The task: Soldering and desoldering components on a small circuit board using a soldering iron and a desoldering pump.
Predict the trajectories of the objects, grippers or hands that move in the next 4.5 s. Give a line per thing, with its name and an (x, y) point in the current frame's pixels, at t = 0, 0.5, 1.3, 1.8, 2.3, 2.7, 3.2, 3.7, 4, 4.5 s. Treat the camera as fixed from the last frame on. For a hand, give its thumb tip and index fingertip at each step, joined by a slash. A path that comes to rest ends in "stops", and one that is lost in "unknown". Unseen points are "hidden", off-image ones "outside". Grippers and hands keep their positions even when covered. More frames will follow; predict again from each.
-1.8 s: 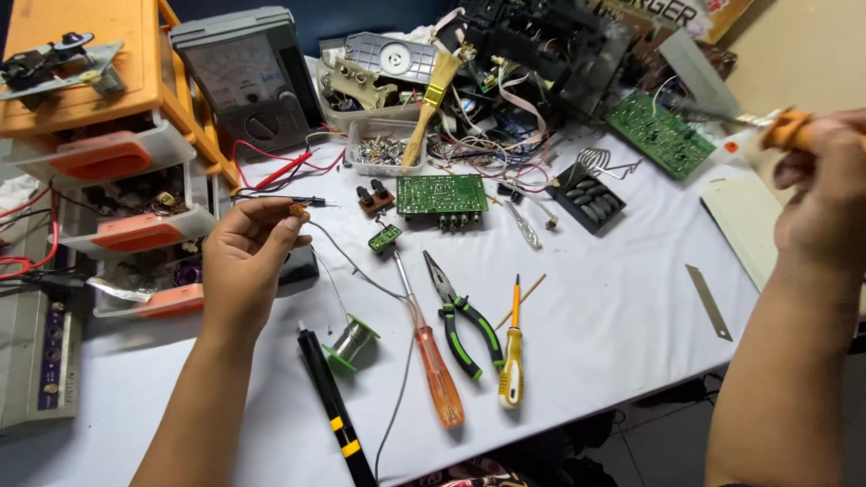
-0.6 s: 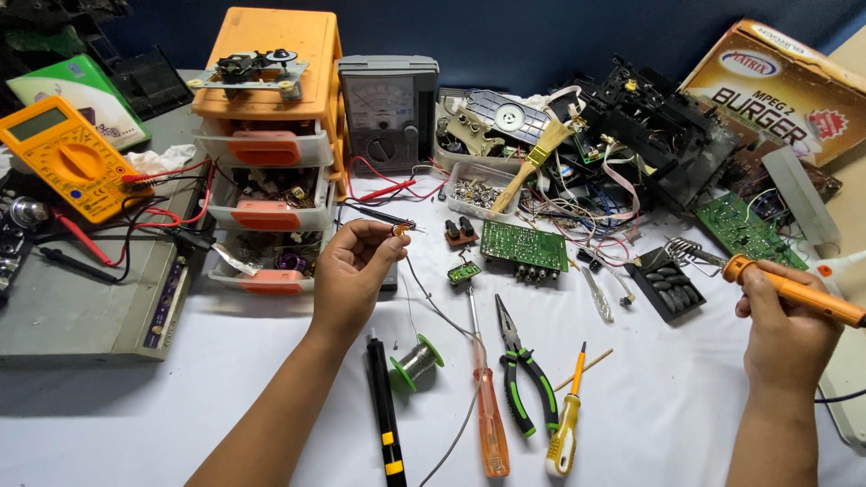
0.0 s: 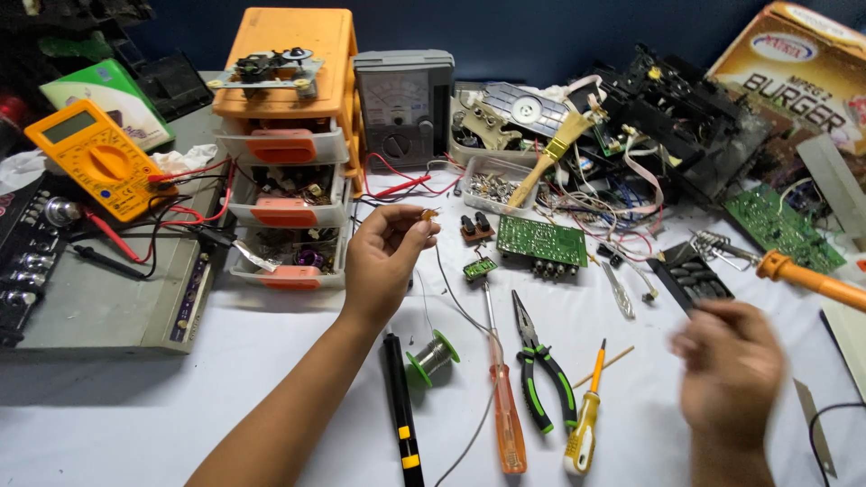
thin gray cable: (487, 335) (494, 347) (498, 354) (495, 355) (494, 359) (491, 357) (482, 354) (494, 359) (501, 355) (511, 363)
small orange component: (428, 215) (486, 216) (500, 258) (497, 262) (523, 252) (589, 199) hidden hidden hidden hidden
left hand: (423, 223)/(423, 214) (481, 223)/(479, 210) (494, 260)/(495, 257) (486, 260)/(493, 262) (454, 235)/(460, 236) (418, 216)/(420, 214) (427, 221)/(427, 213) (481, 249)/(477, 230) (504, 272)/(494, 250) (509, 282)/(517, 263)
right hand: (695, 320)/(705, 310) (486, 233)/(486, 209) (505, 259)/(494, 256) (497, 265)/(496, 263) (526, 254)/(518, 259) (586, 202)/(568, 199) (497, 174)/(502, 142) (505, 267)/(504, 235) (521, 271)/(538, 235) (525, 275)/(527, 274)

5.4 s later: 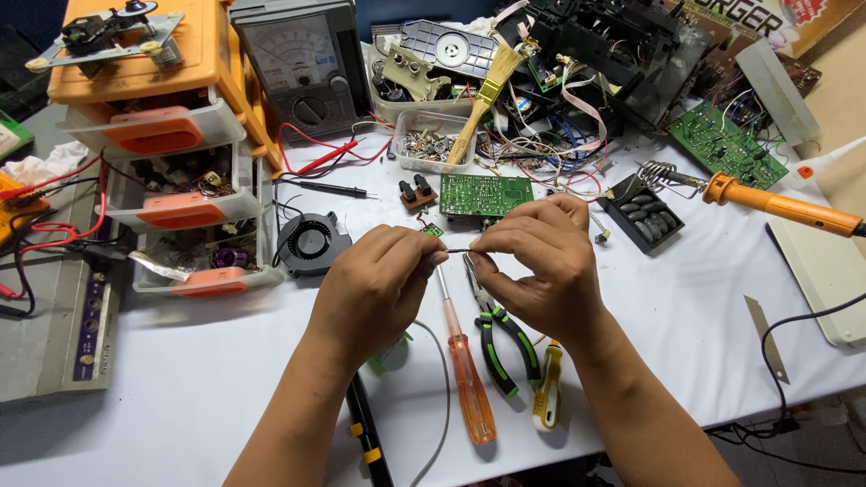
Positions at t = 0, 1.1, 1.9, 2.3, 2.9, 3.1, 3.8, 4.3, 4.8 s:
thin gray cable: (441, 352) (428, 336) (442, 354) (443, 356) (430, 339) (421, 332) (376, 305) (427, 323) (423, 315)
left hand: (435, 249)/(447, 248) (383, 210)/(390, 202) (445, 246)/(454, 240) (454, 254)/(459, 251) (401, 219)/(404, 215) (379, 209)/(380, 201) (287, 185)/(288, 184) (437, 247)/(428, 211) (419, 240)/(435, 225)
right hand: (475, 245)/(471, 252) (424, 278)/(423, 251) (474, 244)/(473, 234) (461, 255)/(463, 241) (431, 320)/(426, 307) outside (474, 246)/(469, 231) (445, 254)/(442, 258) (466, 251)/(457, 239)

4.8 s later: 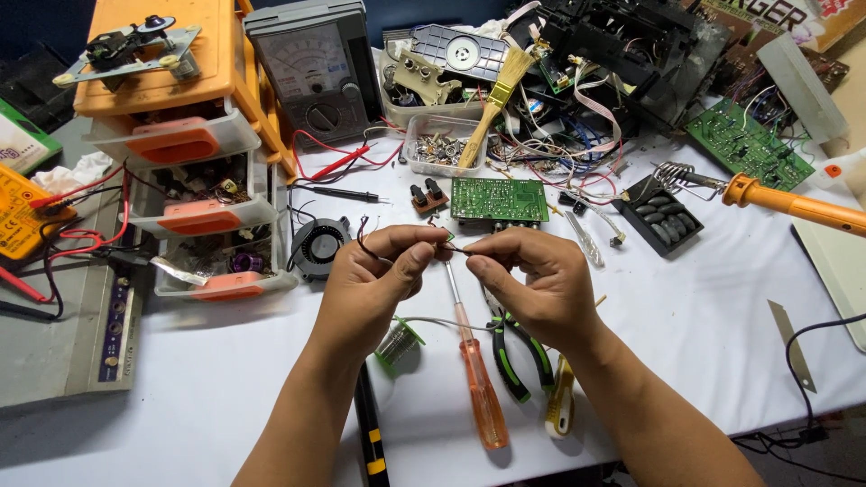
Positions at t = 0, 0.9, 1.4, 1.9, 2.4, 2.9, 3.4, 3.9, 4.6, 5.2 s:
thin gray cable: (433, 321) (436, 319) (435, 321) (439, 320) (442, 322) (452, 332) (456, 334) (446, 325) (418, 340) (434, 419)
left hand: (429, 246)/(445, 231) (432, 253)/(448, 241) (437, 245)/(441, 235) (465, 265)/(457, 247) (450, 260)/(460, 247) (469, 266)/(462, 249) (469, 274)/(467, 260) (430, 244)/(437, 230) (239, 210)/(277, 146) (447, 209)/(484, 112)
right hand: (475, 257)/(467, 245) (478, 250)/(464, 258) (458, 257)/(465, 235) (465, 253)/(464, 257) (468, 256)/(465, 269) (475, 248)/(469, 257) (479, 252)/(476, 268) (490, 219)/(482, 223) (510, 235)/(493, 227) (420, 255)/(411, 216)

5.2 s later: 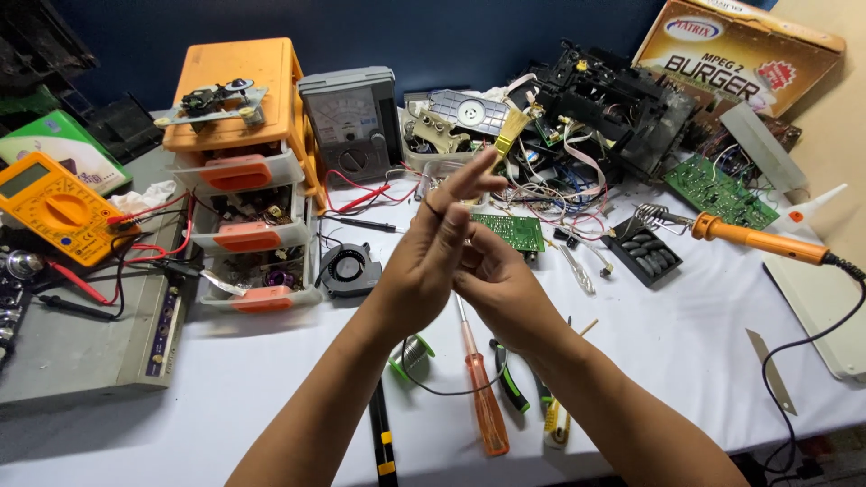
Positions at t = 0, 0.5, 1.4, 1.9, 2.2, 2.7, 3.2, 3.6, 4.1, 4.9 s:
thin gray cable: (447, 392) (475, 321) (454, 214) (451, 228) (430, 179) (448, 223) (430, 197) (458, 221) (463, 245) (482, 260)
left hand: (463, 216)/(490, 152) (419, 226)/(475, 194) (457, 209)/(465, 206) (440, 225)/(436, 254) (409, 187)/(440, 170) (441, 228)/(444, 244) (418, 177)/(444, 160) (456, 223)/(462, 232) (451, 228)/(468, 245) (480, 253)/(480, 232)
right hand: (437, 264)/(430, 234) (459, 257)/(442, 266) (474, 224)/(460, 216) (479, 224)/(473, 225) (460, 199)/(445, 201) (481, 235)/(475, 228) (455, 240)/(439, 224) (459, 250)/(448, 243) (479, 251)/(478, 232) (484, 247)/(485, 234)

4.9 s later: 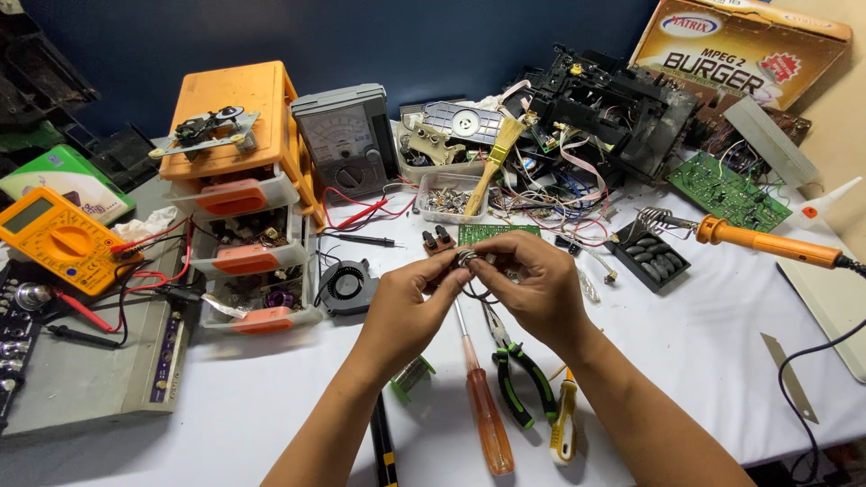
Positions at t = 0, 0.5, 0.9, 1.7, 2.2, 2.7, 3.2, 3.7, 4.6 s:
thin gray cable: (472, 273) (451, 268) (445, 278) (461, 289) (456, 281) (443, 271) (455, 277) (447, 285) (452, 295)
left hand: (470, 267)/(470, 245) (438, 264)/(442, 252) (441, 275)/(447, 258) (455, 287)/(462, 261) (441, 269)/(442, 244) (422, 264)/(412, 232) (438, 276)/(440, 251) (435, 271)/(450, 260) (442, 282)/(445, 259)
right hand: (474, 260)/(474, 247) (466, 275)/(459, 238) (460, 276)/(451, 267) (476, 264)/(476, 261) (479, 261)/(477, 257) (489, 252)/(489, 249) (493, 246)/(487, 233) (454, 279)/(440, 261) (457, 282)/(446, 288)

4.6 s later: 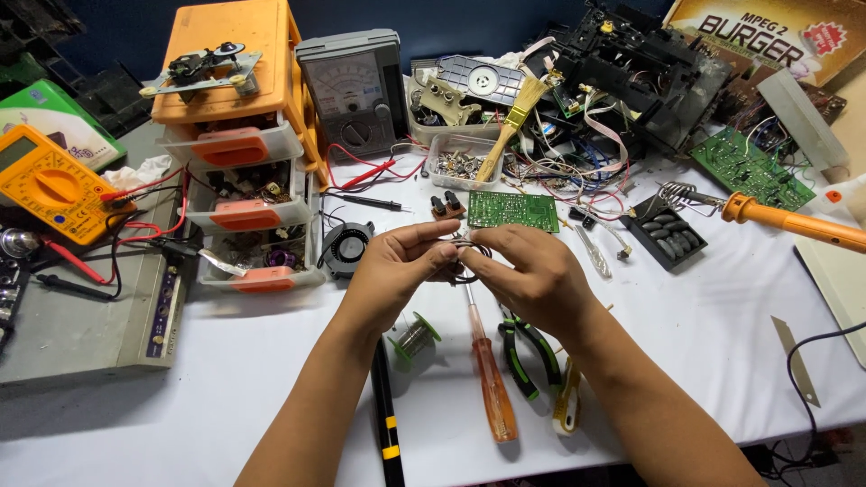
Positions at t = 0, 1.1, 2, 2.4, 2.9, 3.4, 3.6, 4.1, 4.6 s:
thin gray cable: (465, 262) (468, 258) (463, 272) (464, 272) (462, 264) (456, 265) (457, 259) (422, 243) (257, 257)
left hand: (455, 249)/(458, 225) (452, 247)/(462, 225) (449, 251)/(451, 230) (452, 246)/(457, 236) (457, 260)/(462, 238) (450, 246)/(467, 232) (451, 244)/(455, 226) (423, 242)/(418, 228) (199, 262)/(193, 235)
right hand: (473, 249)/(461, 255) (466, 257)/(470, 238) (468, 250)/(459, 238) (465, 252)/(455, 241) (468, 247)/(461, 237) (475, 248)/(463, 244) (475, 240)/(468, 229) (443, 256)/(443, 234) (284, 263)/(277, 267)

